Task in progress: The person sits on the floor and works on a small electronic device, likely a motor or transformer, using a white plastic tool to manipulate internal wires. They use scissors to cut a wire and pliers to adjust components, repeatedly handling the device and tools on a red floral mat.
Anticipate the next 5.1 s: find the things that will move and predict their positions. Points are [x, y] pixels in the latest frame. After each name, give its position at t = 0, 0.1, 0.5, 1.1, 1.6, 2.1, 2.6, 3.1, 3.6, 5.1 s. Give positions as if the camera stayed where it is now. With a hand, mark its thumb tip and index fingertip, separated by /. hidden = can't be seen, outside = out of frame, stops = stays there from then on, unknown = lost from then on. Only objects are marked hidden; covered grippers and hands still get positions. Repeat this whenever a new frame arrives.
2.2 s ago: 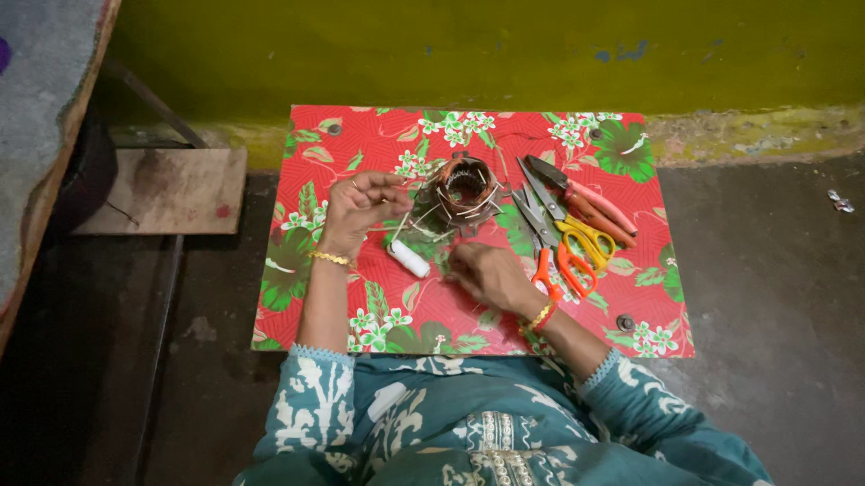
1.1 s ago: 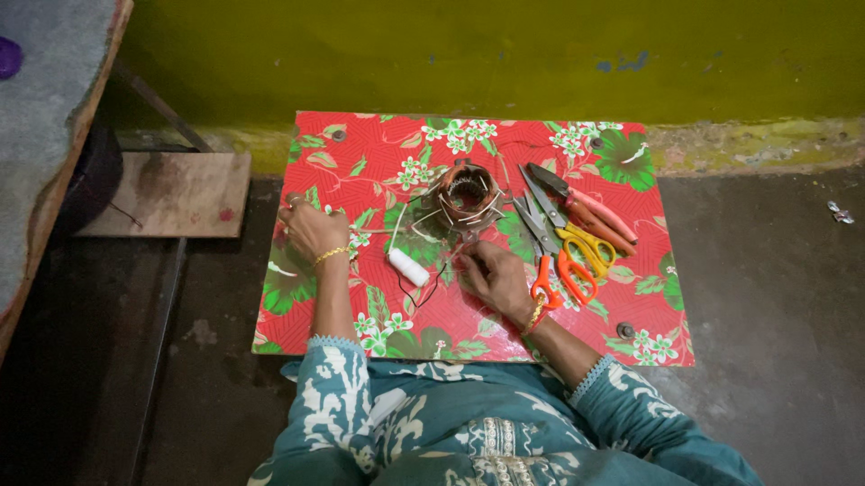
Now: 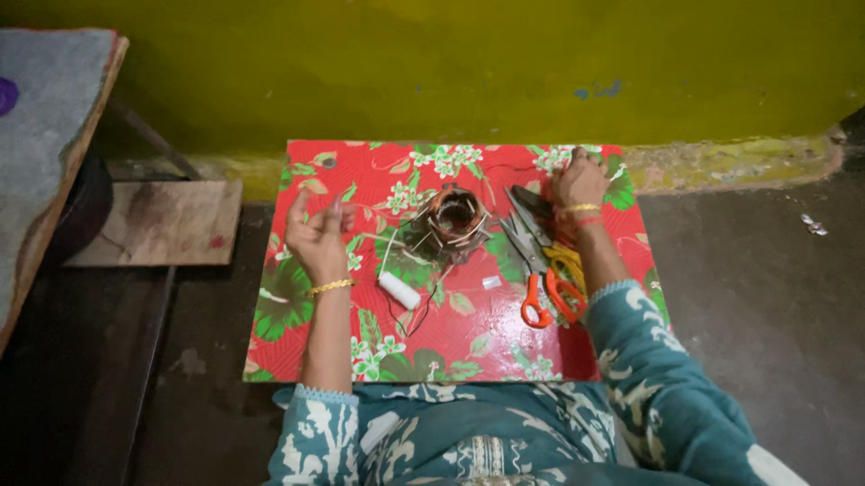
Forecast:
thin red wire: hidden hidden [556, 161] [540, 160] [500, 142] [505, 130] [574, 167] [536, 236] [509, 265] [498, 299]
left hand: [334, 201]/[308, 186] [336, 202]/[305, 190] [351, 196]/[349, 185] [383, 202]/[382, 193] [408, 205]/[411, 193] [402, 203]/[404, 193] [401, 207]/[401, 197] [395, 204]/[395, 194] [333, 196]/[297, 185] [464, 257]/[468, 255]
right hand: [557, 166]/[572, 153] [559, 172]/[569, 164] [554, 168]/[560, 154] [544, 153]/[550, 153] [498, 120]/[503, 127] [510, 99]/[512, 103] [587, 129]/[589, 135] [556, 228]/[557, 225] [545, 226]/[542, 237] [498, 239]/[497, 244]

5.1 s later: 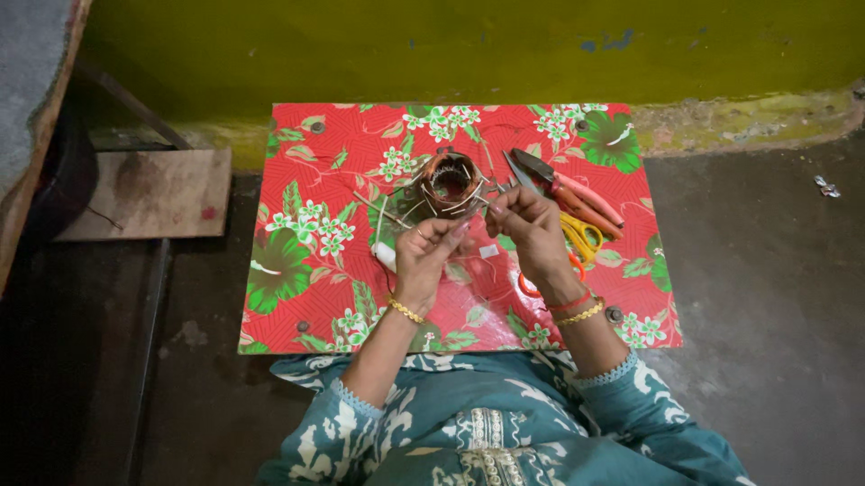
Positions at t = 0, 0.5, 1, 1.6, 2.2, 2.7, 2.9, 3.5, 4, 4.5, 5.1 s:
thin red wire: [495, 270] [491, 248] [471, 206] [462, 218] [470, 201] [477, 198] [461, 207] [466, 223] [476, 212] [480, 217] [470, 216]
left hand: [459, 227]/[464, 224] [452, 218]/[453, 222] [446, 199]/[446, 202] [452, 197]/[453, 208] [446, 202]/[450, 209] [446, 195]/[448, 202] [442, 206]/[444, 200] [443, 211]/[451, 205] [447, 209]/[446, 205] [450, 206]/[452, 201] [447, 193]/[450, 197]
right hand: [495, 207]/[495, 212] [489, 211]/[488, 216] [494, 194]/[477, 199] [467, 219]/[470, 219] [482, 192]/[472, 191] [499, 156]/[494, 128] [469, 206]/[469, 190] [471, 218]/[474, 227] [480, 209]/[480, 215] [493, 218]/[489, 221] [488, 223]/[479, 220]

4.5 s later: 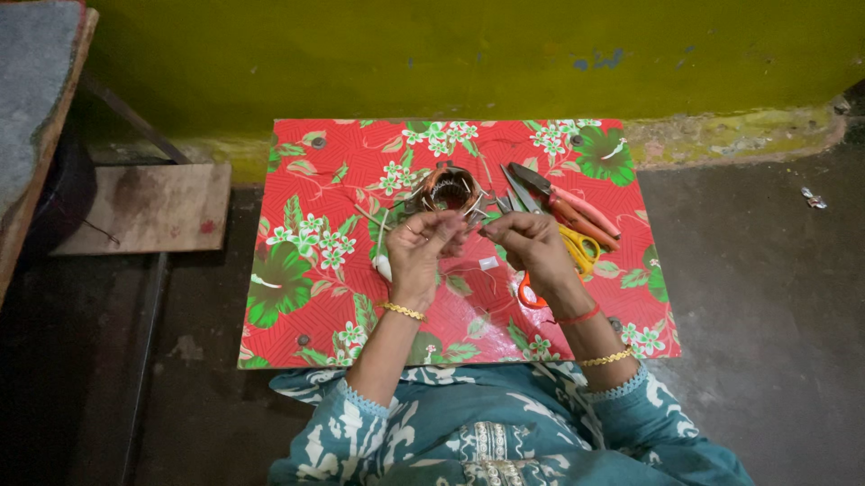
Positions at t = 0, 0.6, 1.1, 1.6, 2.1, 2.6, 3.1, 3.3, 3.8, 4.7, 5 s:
thin red wire: [481, 231] [472, 230] [466, 231] [456, 236] [393, 299] [430, 279] [420, 308] stops
left hand: [452, 221]/[453, 216] [449, 207]/[452, 211] [445, 210]/[448, 215] [431, 202]/[437, 215] [468, 230]/[465, 225] [461, 238]/[463, 239] [448, 221]/[449, 225] [442, 209]/[446, 216] [446, 210]/[452, 219] [446, 222]/[452, 220] [450, 215]/[453, 224]
right hand: [494, 232]/[489, 234] [488, 236]/[479, 234] [478, 235]/[478, 234] [483, 239]/[487, 235] [473, 248]/[476, 242] [467, 214]/[461, 216] [468, 203]/[466, 214] [467, 197]/[459, 203] [470, 202]/[464, 208] [474, 214]/[468, 221] [470, 218]/[466, 216]

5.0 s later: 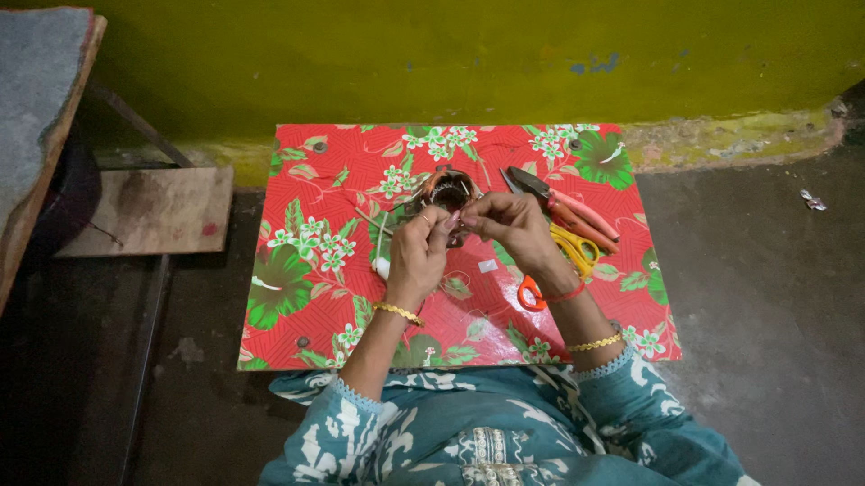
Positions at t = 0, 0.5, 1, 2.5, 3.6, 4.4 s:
thin red wire: [422, 305] [420, 304] [425, 301] [419, 306] [395, 302] [395, 300]
right hand: [468, 220]/[465, 218] [474, 228]/[470, 219] [477, 233]/[465, 226] [474, 222]/[474, 216] [472, 234]/[475, 232] [467, 244]/[475, 239]

